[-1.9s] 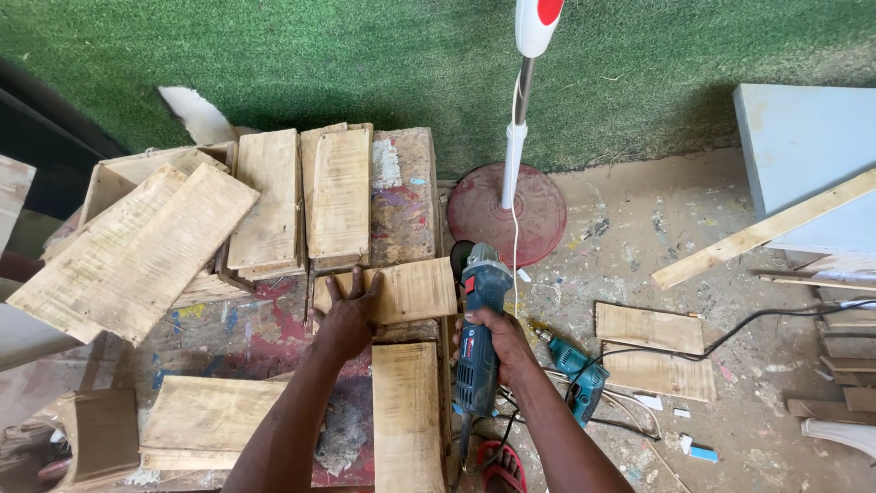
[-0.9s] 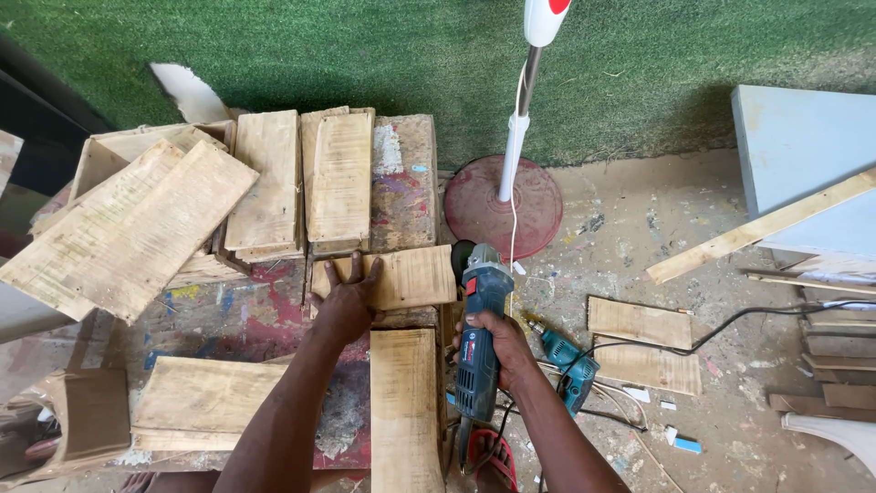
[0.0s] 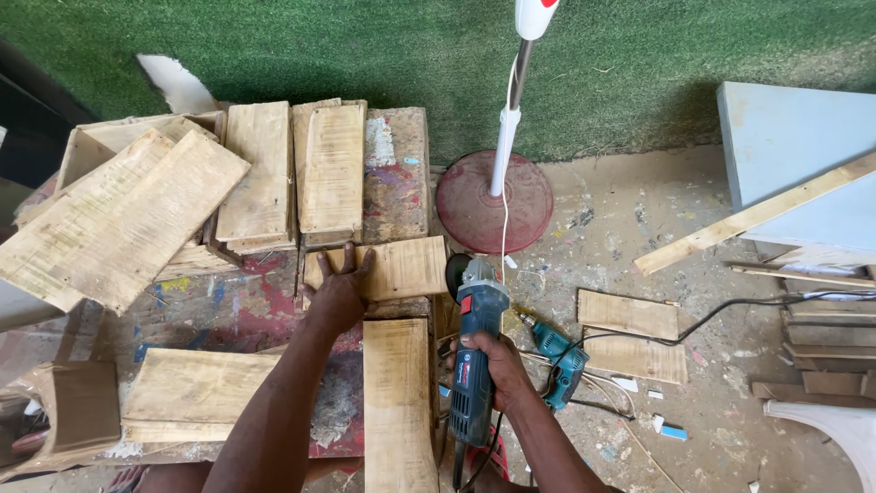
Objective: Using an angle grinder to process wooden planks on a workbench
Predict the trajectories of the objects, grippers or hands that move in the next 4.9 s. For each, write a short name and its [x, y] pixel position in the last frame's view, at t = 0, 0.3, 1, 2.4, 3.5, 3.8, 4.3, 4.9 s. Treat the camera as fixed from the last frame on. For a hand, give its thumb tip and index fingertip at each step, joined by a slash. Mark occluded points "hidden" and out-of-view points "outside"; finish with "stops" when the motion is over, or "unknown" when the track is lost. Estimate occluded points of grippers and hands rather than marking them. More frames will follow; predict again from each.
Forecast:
blue angle grinder: [476, 349] [479, 354] [479, 350] [478, 339] [475, 319] [474, 314] [475, 305] [500, 305]
right hand: [464, 342]/[453, 348] [467, 345]/[457, 350] [466, 341]/[461, 343] [460, 329]/[460, 329] [457, 312]/[458, 313] [453, 308]/[456, 308] [458, 299]/[457, 301] [489, 292]/[482, 297]

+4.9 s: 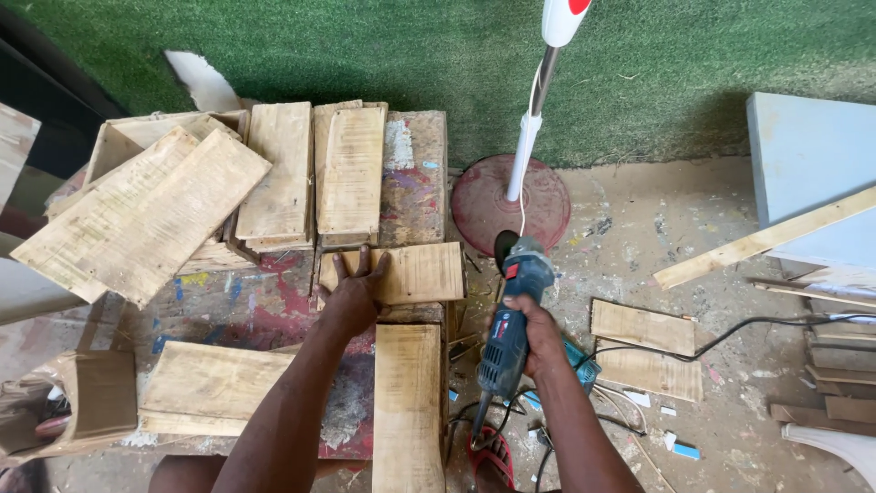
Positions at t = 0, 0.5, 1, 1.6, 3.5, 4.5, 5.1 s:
blue angle grinder: [513, 315] [531, 327] [535, 325] [530, 327] [503, 293] [483, 315] [483, 312]
pale wooden plank: [391, 275] [391, 276] [370, 276] [298, 285] stops
pale wooden plank: [408, 407] [408, 407] [408, 407] [403, 413] [408, 263] [388, 281] [389, 282]
left hand: [387, 311]/[386, 257] [387, 306]/[390, 252] [374, 311]/[359, 255] [453, 412]/[402, 350] [416, 285]/[410, 246] [405, 314]/[401, 247] [404, 314]/[401, 247]
right hand: [503, 301]/[495, 306] [518, 309]/[509, 312] [523, 314]/[514, 317] [523, 309]/[513, 311] [520, 352]/[510, 286] [471, 304]/[462, 309] [469, 295]/[459, 302]

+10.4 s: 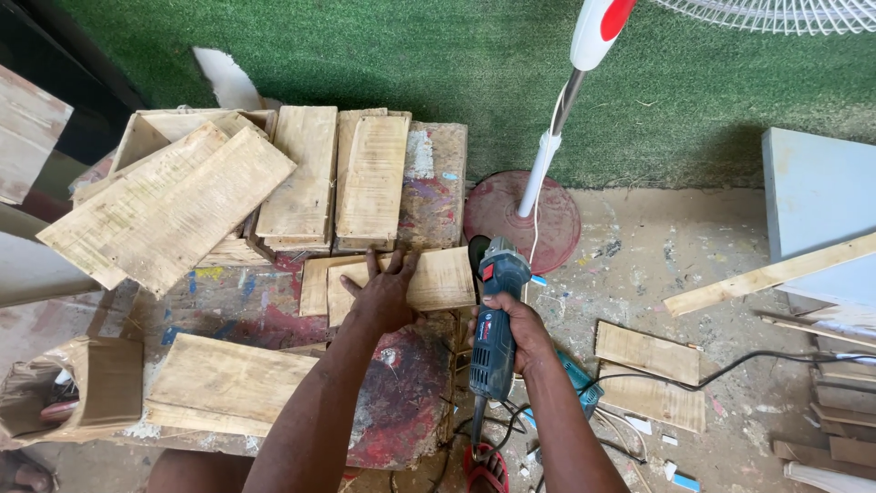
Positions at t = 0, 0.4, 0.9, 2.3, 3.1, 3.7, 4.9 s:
blue angle grinder: [495, 318] [497, 317] [497, 318] [496, 318] [495, 319] [495, 321] [498, 341]
right hand: [482, 302]/[475, 308] [480, 302]/[473, 308] [479, 302]/[476, 309] [481, 304]/[476, 309] [481, 303]/[477, 308] [478, 306]/[475, 310] [480, 327]/[477, 331]

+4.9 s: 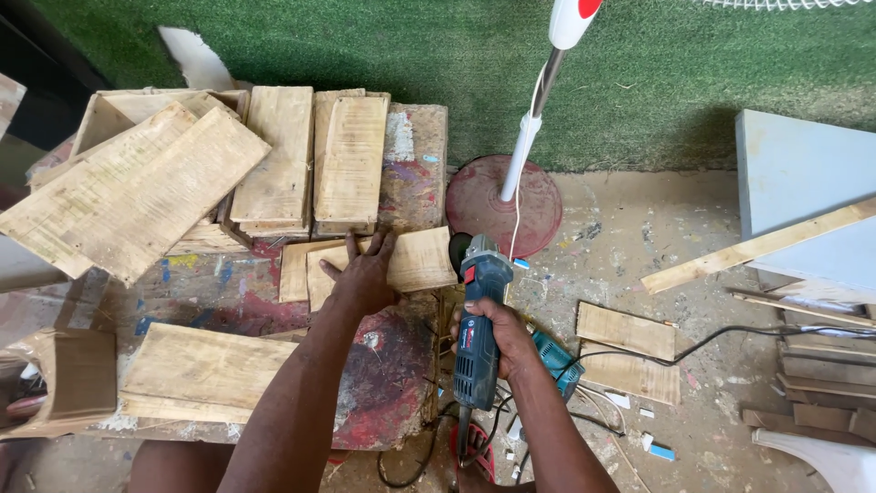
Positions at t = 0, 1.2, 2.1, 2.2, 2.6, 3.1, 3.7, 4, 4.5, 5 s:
blue angle grinder: [479, 320] [481, 317] [476, 295] [476, 294] [473, 292] [476, 293] [475, 293] [476, 293] [474, 292] [488, 310]
right hand: [461, 307]/[458, 312] [464, 303]/[456, 309] [459, 278]/[455, 285] [458, 280]/[453, 286] [458, 276]/[453, 283] [459, 277]/[456, 282] [460, 278]/[457, 282] [461, 277]/[457, 282] [460, 276]/[457, 280] [473, 291]/[467, 296]

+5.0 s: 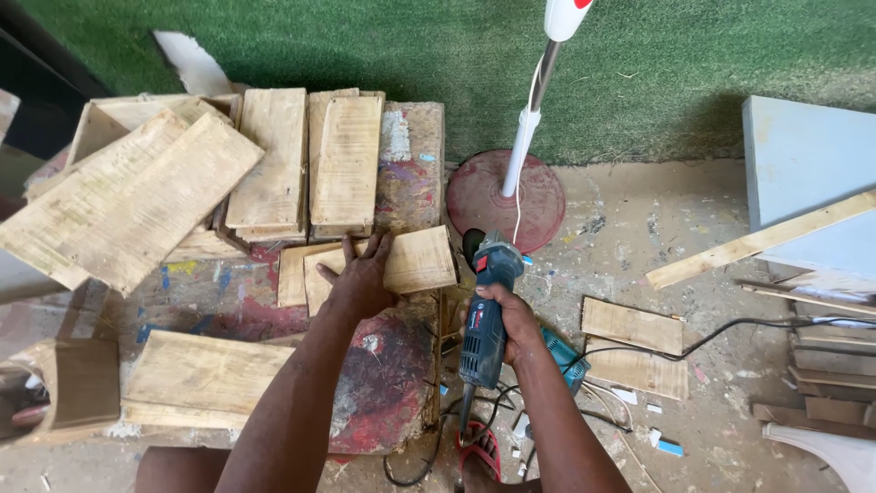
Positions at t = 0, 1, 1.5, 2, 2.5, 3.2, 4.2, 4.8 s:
blue angle grinder: [489, 310] [481, 328] [482, 328] [481, 322] [482, 321] [482, 316] stops
right hand: [473, 291]/[467, 296] [465, 315]/[456, 323] [462, 317]/[456, 325] [462, 310]/[456, 318] [464, 310]/[458, 317] [462, 304]/[455, 313] stops

